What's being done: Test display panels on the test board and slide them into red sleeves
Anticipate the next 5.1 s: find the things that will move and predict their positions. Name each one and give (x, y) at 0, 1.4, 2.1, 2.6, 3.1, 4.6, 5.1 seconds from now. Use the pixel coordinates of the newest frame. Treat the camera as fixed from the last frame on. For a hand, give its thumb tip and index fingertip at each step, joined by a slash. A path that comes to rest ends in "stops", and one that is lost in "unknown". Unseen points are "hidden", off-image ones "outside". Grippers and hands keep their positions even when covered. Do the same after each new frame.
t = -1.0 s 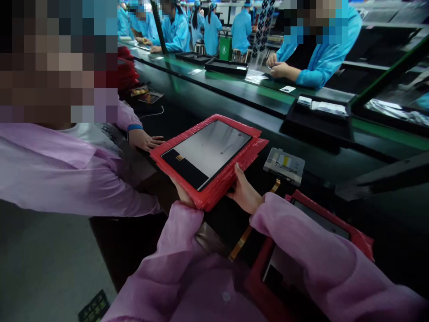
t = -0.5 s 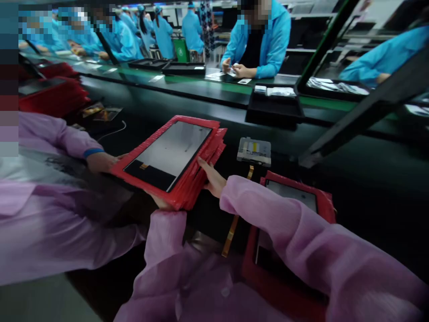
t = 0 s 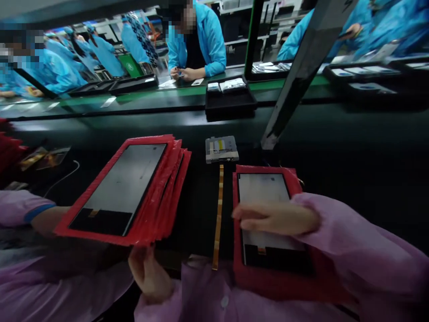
display panel on a small pile of red sleeves: (271, 224) (279, 237) (279, 246) (280, 247) (297, 215) (272, 206) (272, 206)
blue pen: (265, 162) (265, 162) (262, 181) (288, 165) (318, 158) (314, 236) (315, 236)
left hand: (149, 245)/(144, 241) (243, 267)/(247, 270) (253, 275)/(255, 276) (258, 277)/(244, 276) (269, 232)/(259, 232) (266, 283)/(270, 282) (265, 283)/(269, 285)
right hand: (239, 224)/(232, 221) (300, 211)/(309, 222) (266, 183)/(267, 181) (286, 171)/(289, 164) (315, 168)/(320, 169) (284, 221)/(291, 231) (285, 220)/(296, 236)

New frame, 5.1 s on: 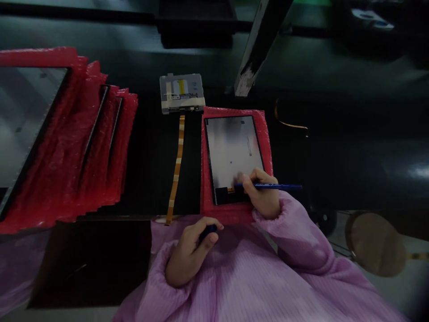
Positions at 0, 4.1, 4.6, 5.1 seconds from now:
blue pen: (269, 186) hidden hidden (267, 144)
left hand: (217, 231)/(222, 229) (155, 197)/(166, 178) (190, 170)/(184, 160) (184, 161)/(181, 153)

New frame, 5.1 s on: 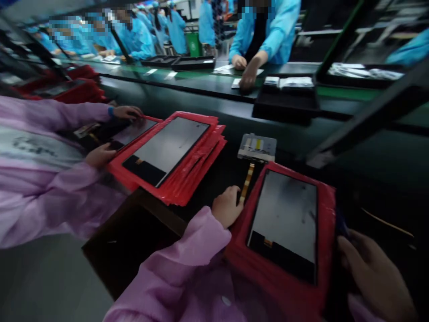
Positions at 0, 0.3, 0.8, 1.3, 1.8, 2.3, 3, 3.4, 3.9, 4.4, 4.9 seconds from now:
display panel on a small pile of red sleeves: (285, 224) (285, 224) (285, 224) (285, 224) (285, 224) (285, 224) (285, 224) (285, 224) (285, 224) (277, 213) (273, 224)
blue pen: (342, 228) (338, 194) (350, 201) (350, 201) (350, 201) hidden hidden hidden hidden hidden hidden
long gold ribbon cable: (245, 190) (245, 190) (245, 190) (251, 211) (245, 200) (244, 199) (246, 196) (252, 199) (262, 191) (261, 194) (269, 192)
left hand: (242, 200)/(241, 192) (239, 198)/(236, 189) (217, 243)/(207, 257) (233, 251)/(225, 257) (241, 229)/(244, 232) (245, 236)/(253, 234) (245, 234)/(252, 226) (250, 235)/(254, 231) (230, 247)/(224, 264) (247, 257)/(252, 249) (246, 262)/(251, 252)
right hand: (338, 237)/(337, 232) (339, 204)/(342, 192) (319, 206)/(313, 198) (318, 206)/(310, 197) (318, 202)/(315, 194) (302, 186)/(302, 185) unknown

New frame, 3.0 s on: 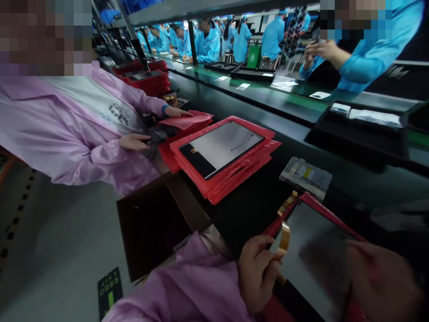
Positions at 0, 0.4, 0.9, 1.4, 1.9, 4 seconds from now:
display panel on a small pile of red sleeves: (315, 259) (315, 259) (315, 259) (315, 257) (309, 267) (313, 285)
long gold ribbon cable: (284, 224) (291, 229) (306, 226) (302, 228) (314, 231) (311, 170)
left hand: (275, 263)/(284, 258) (279, 266)/(283, 263) (250, 268)/(236, 280) (267, 288)/(269, 282) (266, 293)/(269, 284) (252, 294)/(245, 302)

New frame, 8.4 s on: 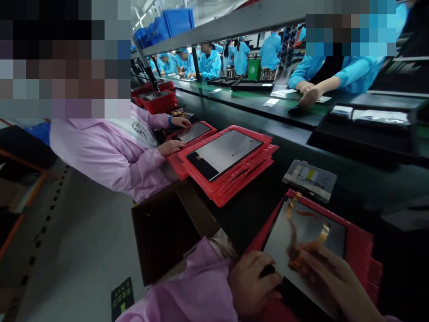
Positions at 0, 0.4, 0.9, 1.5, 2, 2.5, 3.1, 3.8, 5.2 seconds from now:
long gold ribbon cable: (322, 224) (321, 222) (325, 226) (326, 225) (318, 228) (303, 228) (289, 223) (290, 226) (298, 228)
left hand: (288, 301)/(282, 277) (287, 302)/(282, 278) (285, 304)/(281, 278) (281, 295)/(281, 277) (273, 290)/(278, 281) (272, 291)/(276, 283) (267, 278)/(277, 272) (265, 275)/(288, 281) (269, 285)/(274, 281)
right hand: (301, 253)/(295, 254) (299, 253)/(296, 255) (299, 252)/(294, 252) (302, 249)/(295, 249) (297, 256)/(293, 251) (290, 265)/(286, 262) (282, 266)/(282, 263) (280, 269)/(284, 265) (287, 272)/(284, 269)

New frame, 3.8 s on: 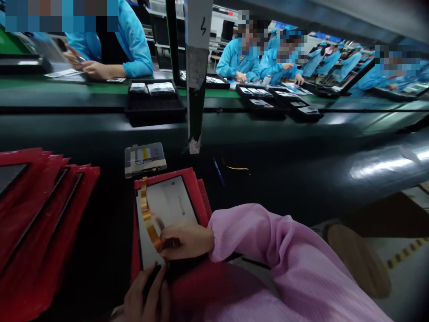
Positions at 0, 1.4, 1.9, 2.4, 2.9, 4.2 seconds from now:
left hand: (160, 275)/(162, 268) (162, 286)/(164, 273) (161, 286)/(164, 274) (162, 285)/(165, 274) stops
right hand: (161, 259)/(162, 251) (163, 257)/(161, 257) (161, 260)/(162, 259) (161, 261)/(161, 262) (161, 260)/(162, 261) (161, 262)/(162, 269)

